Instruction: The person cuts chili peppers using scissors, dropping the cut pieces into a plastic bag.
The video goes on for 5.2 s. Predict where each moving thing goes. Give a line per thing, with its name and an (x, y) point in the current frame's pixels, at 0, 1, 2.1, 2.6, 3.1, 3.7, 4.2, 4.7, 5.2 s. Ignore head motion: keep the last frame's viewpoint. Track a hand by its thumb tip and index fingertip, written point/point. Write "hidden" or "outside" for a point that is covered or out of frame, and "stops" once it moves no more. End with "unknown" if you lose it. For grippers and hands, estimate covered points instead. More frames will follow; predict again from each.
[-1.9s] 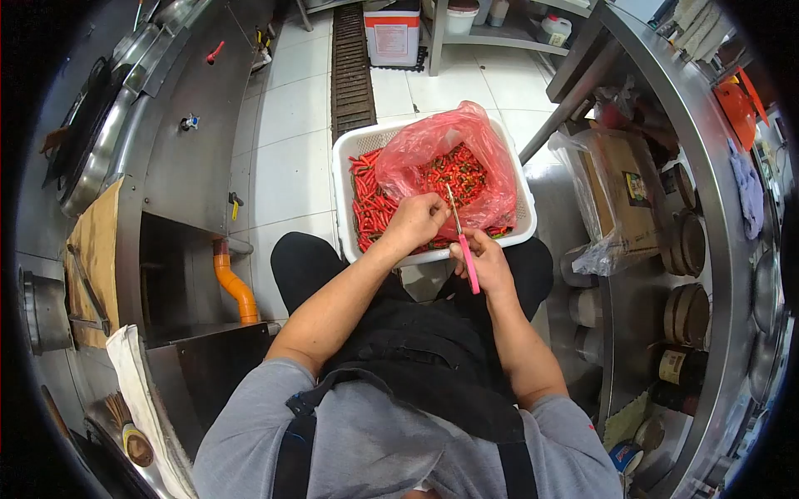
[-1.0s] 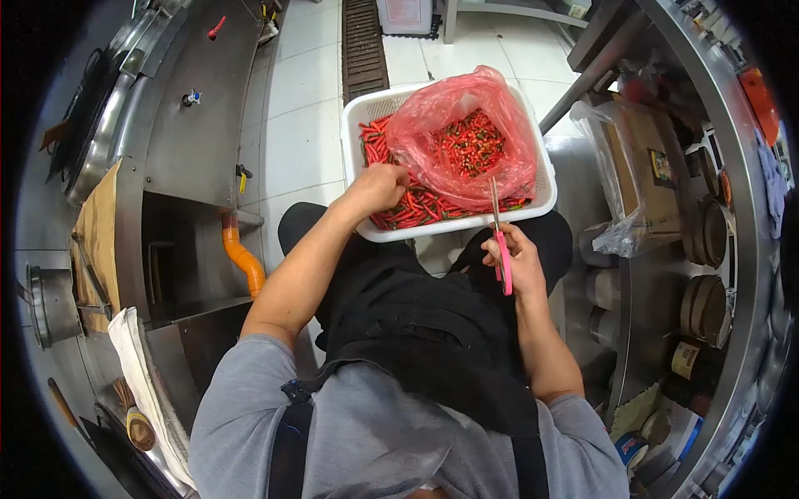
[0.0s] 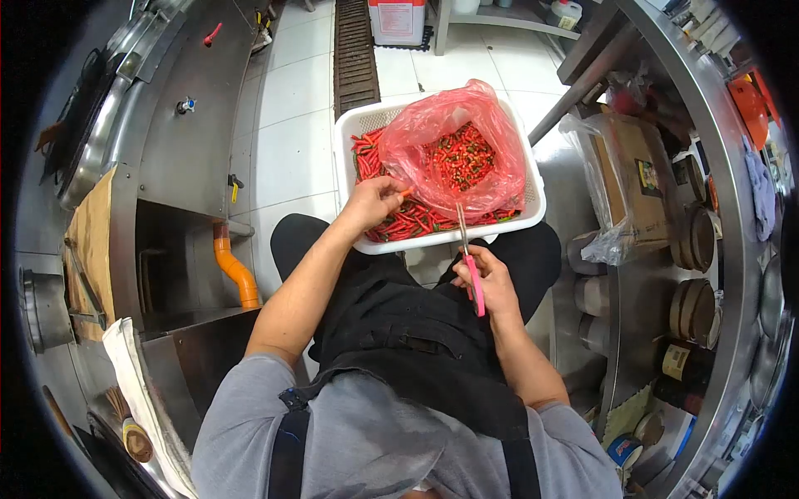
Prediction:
pink-handled scissors: (469, 258) (468, 226) (471, 230) (471, 216) (495, 232) (478, 241) (472, 246) (450, 249) (458, 231)
red chili pepper: (407, 192) (446, 185) (451, 184) (456, 184) hidden hidden hidden hidden hidden
red chili pepper: hidden hidden hidden hidden hidden hidden (390, 194) (425, 195) (441, 191)
left hand: (402, 196)/(401, 192) (440, 188)/(437, 188) (446, 187)/(440, 187) (454, 183)/(448, 183) (413, 171)/(409, 165) (398, 232)/(398, 222) (392, 194)/(383, 197) (422, 186)/(419, 188) (434, 186)/(432, 189)
right hand: (457, 265)/(462, 250) (453, 231)/(460, 219) (459, 233)/(463, 225) (458, 218)/(462, 218) (486, 232)/(485, 228) (470, 242)/(469, 236) (460, 250)/(460, 243) (436, 258)/(438, 240) (445, 237)/(447, 223)

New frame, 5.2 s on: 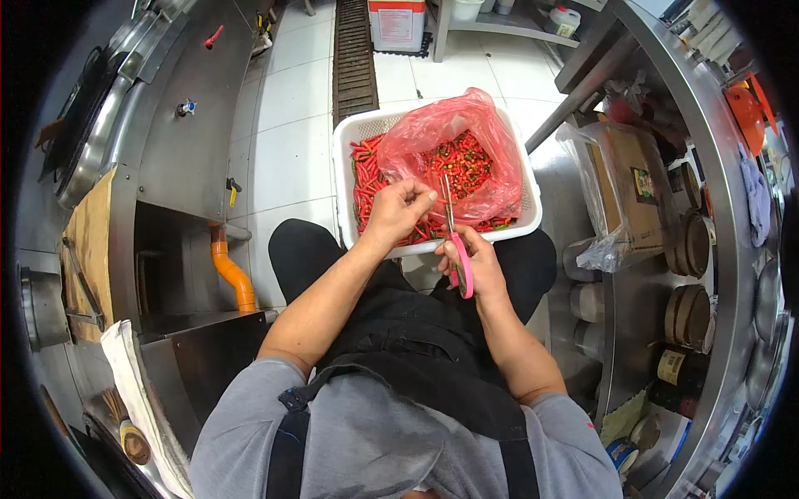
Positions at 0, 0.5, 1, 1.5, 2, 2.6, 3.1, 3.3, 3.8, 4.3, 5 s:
pink-handled scissors: (456, 238) (463, 235) (462, 230) (466, 237) (469, 225) (482, 238) (475, 248) (466, 249) (461, 237) (466, 233) (467, 228)
red chili pepper: (439, 200) (440, 191) (448, 198) (445, 194) (454, 188) hidden hidden hidden hidden hidden hidden
red chili pepper: hidden hidden hidden hidden hidden hidden hidden (398, 204) (442, 208) (443, 189) (451, 187)
left hand: (432, 194)/(430, 197) (434, 187)/(430, 193) (445, 201)/(443, 200) (439, 193)/(435, 191) (453, 190)/(446, 188) (371, 196)/(376, 187) (382, 200)/(379, 197) (398, 197)/(397, 201) (439, 218)/(439, 214) (434, 195)/(431, 195) (446, 193)/(439, 192)
right hand: (443, 244)/(444, 231) (450, 238)/(453, 233) (450, 233)/(452, 226) (454, 240)/(457, 233) (456, 227)/(460, 223) (474, 238)/(472, 234) (465, 252)/(465, 244) (454, 259)/(457, 245) (448, 243)/(451, 229) (451, 241)/(460, 224) (454, 235)/(461, 222)

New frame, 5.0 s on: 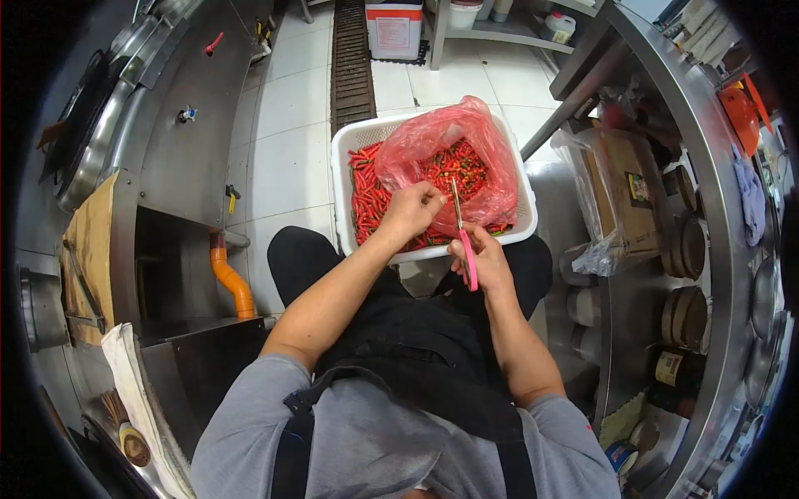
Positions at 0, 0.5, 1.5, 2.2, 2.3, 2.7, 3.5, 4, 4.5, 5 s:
pink-handled scissors: (463, 235) (474, 224) (478, 250) (476, 253) (477, 253) (463, 254) (446, 268) (456, 242) (465, 237) (467, 235)
red chili pepper: (447, 195) (443, 176) hidden hidden hidden hidden hidden hidden hidden hidden
green chili pepper: hidden hidden hidden hidden (385, 224) (392, 220) (407, 212) (439, 212) (444, 194) (445, 193)
left hand: (442, 200)/(435, 199) (441, 180)/(431, 180) (378, 240)/(378, 235) (370, 238)/(378, 233) (376, 226)/(381, 221) (366, 209)/(369, 204) (401, 221)/(398, 214) (433, 223)/(432, 213) (439, 200)/(435, 194) (438, 201)/(434, 196)
right hand: (451, 241)/(457, 229) (461, 226)/(466, 223) (467, 254)/(469, 245) (466, 258)/(467, 249) (468, 257)/(468, 249) (453, 261)/(455, 252) (432, 283)/(436, 261) (442, 253)/(448, 233) (451, 244)/(457, 232) (454, 242)/(460, 230)

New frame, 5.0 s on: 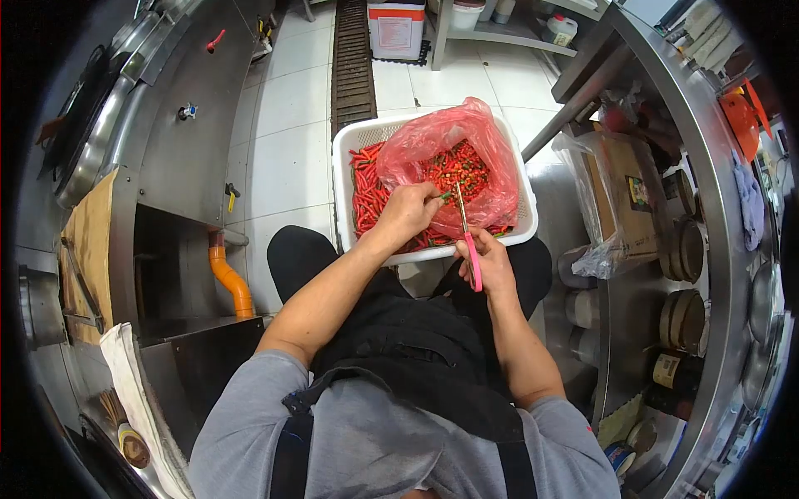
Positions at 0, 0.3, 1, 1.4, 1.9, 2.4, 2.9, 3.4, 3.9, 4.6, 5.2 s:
pink-handled scissors: (468, 237) (465, 234) (488, 246) (460, 260) (457, 240) (469, 238) (464, 240) (462, 244) (466, 234) (487, 249) (460, 266)
orange-red chili pepper: hidden hidden hidden (403, 223) (438, 217) (443, 197) (444, 205) (449, 203) (454, 198) hidden hidden
left hand: (440, 203)/(436, 197) (449, 207)/(445, 200) (391, 232)/(387, 229) (398, 227)/(398, 220) (427, 226)/(426, 218) (433, 207)/(430, 200) (438, 208)/(434, 202) (443, 206)/(437, 204) (451, 205)/(446, 200) (389, 220)/(395, 216) (404, 220)/(405, 211)
right hand: (456, 243)/(462, 232) (454, 239)/(459, 228) (473, 251)/(479, 239) (448, 268)/(455, 248) (444, 253)/(451, 232) (455, 246)/(461, 233) (452, 247)/(457, 235) (450, 251)/(455, 236) (454, 237)/(460, 230) (473, 254)/(479, 238) (448, 275)/(450, 256)

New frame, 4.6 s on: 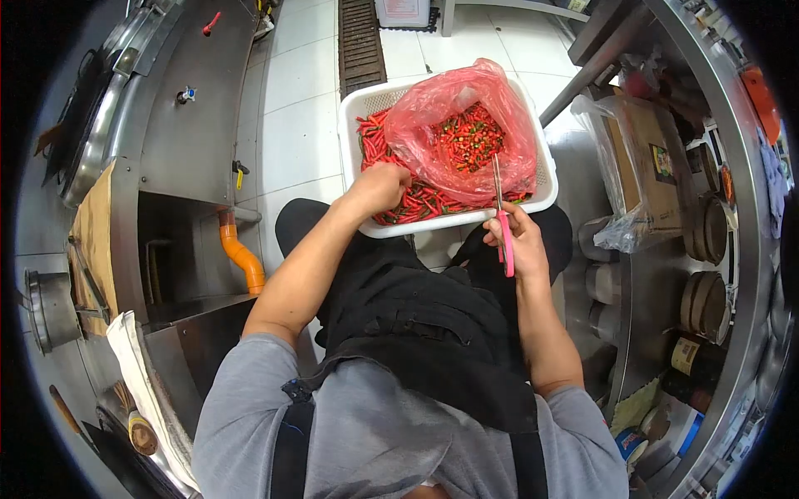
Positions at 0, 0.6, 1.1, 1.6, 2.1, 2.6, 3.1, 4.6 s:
pink-handled scissors: (503, 217) (475, 235) (473, 206) (474, 208) (480, 215) (492, 195) (502, 216) (470, 204)
red chili pepper: hidden (421, 179) (452, 174) (456, 173) (454, 167) (462, 142) hidden hidden
left hand: (399, 187)/(405, 183) (413, 186)/(414, 177) (443, 185)/(442, 175) (448, 176)/(443, 172) (447, 169)/(441, 166) (455, 145)/(446, 144) (430, 197)/(430, 188) (440, 184)/(433, 182)
right hand: (489, 222)/(496, 205) (462, 245)/(464, 225) (458, 211)/(463, 198) (460, 216)/(467, 199) (465, 222)/(472, 206) (478, 195)/(483, 191) (492, 216)/(493, 210) (455, 212)/(464, 197)

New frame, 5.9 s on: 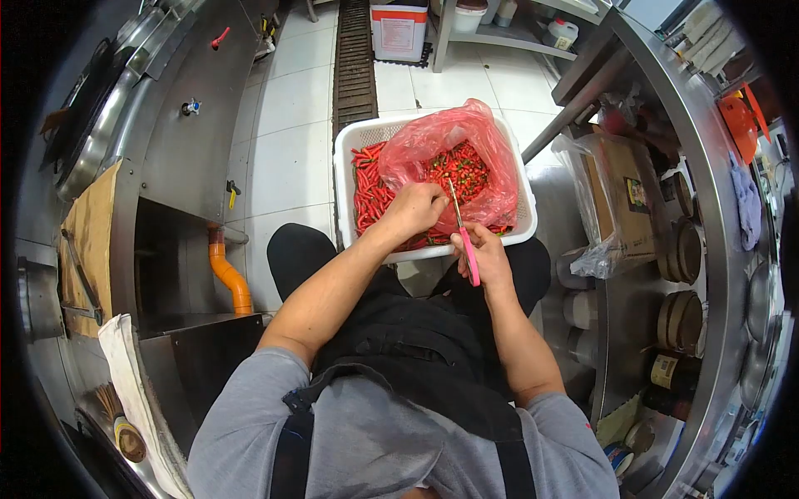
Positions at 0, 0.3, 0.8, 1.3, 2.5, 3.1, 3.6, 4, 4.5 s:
pink-handled scissors: (463, 233) (478, 237) (480, 248) (459, 265) (463, 238) (466, 232) (486, 247) (478, 250) (469, 255)
red chili pepper: (448, 197) (450, 176) hidden hidden hidden hidden hidden hidden hidden
dark greenish-red chili pepper: hidden hidden hidden (411, 209) (442, 201) (450, 200) hidden hidden hidden
left hand: (447, 200)/(439, 200) (448, 177)/(434, 182) (391, 213)/(392, 209) (406, 218)/(404, 208) (436, 209)/(433, 204) (446, 203)/(439, 200) (384, 186)/(385, 183) (365, 213)/(374, 209) (382, 186)/(382, 183)
right hand: (452, 237)/(457, 228) (466, 240)/(470, 233) (471, 250)/(472, 242) (448, 274)/(451, 258) (451, 244)/(455, 235) (452, 237)/(458, 228) (475, 253)/(483, 235) (468, 257)/(475, 239) (460, 263)/(462, 246)

